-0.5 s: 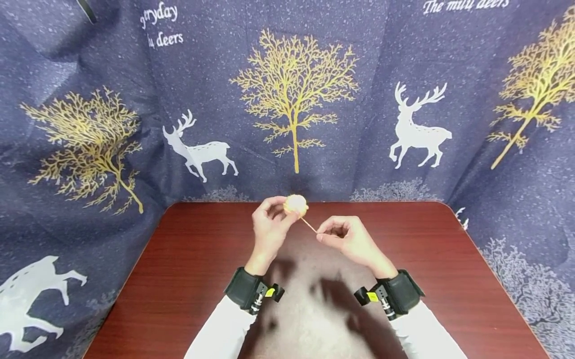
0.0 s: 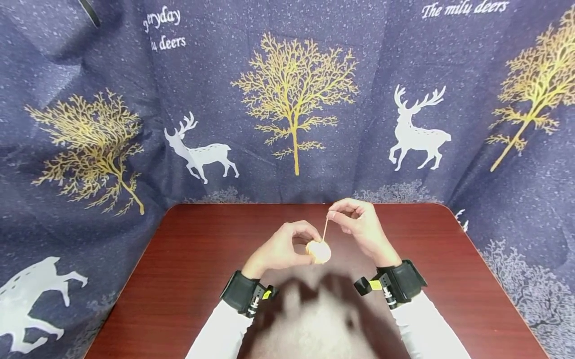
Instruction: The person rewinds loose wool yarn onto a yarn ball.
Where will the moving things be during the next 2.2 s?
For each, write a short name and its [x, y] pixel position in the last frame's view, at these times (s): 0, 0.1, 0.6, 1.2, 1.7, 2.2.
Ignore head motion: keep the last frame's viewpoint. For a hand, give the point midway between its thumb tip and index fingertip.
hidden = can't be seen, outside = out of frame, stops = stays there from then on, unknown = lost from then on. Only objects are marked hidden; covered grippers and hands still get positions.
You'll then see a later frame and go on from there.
pale yellow yarn ball: [319, 252] [321, 254] [305, 214] [306, 223] [313, 242] [307, 219]
left hand: [318, 252] [318, 253] [299, 217] [304, 223] [311, 238] [300, 219]
right hand: [328, 215] [327, 215] [316, 230] [316, 226] [319, 219] [313, 226]

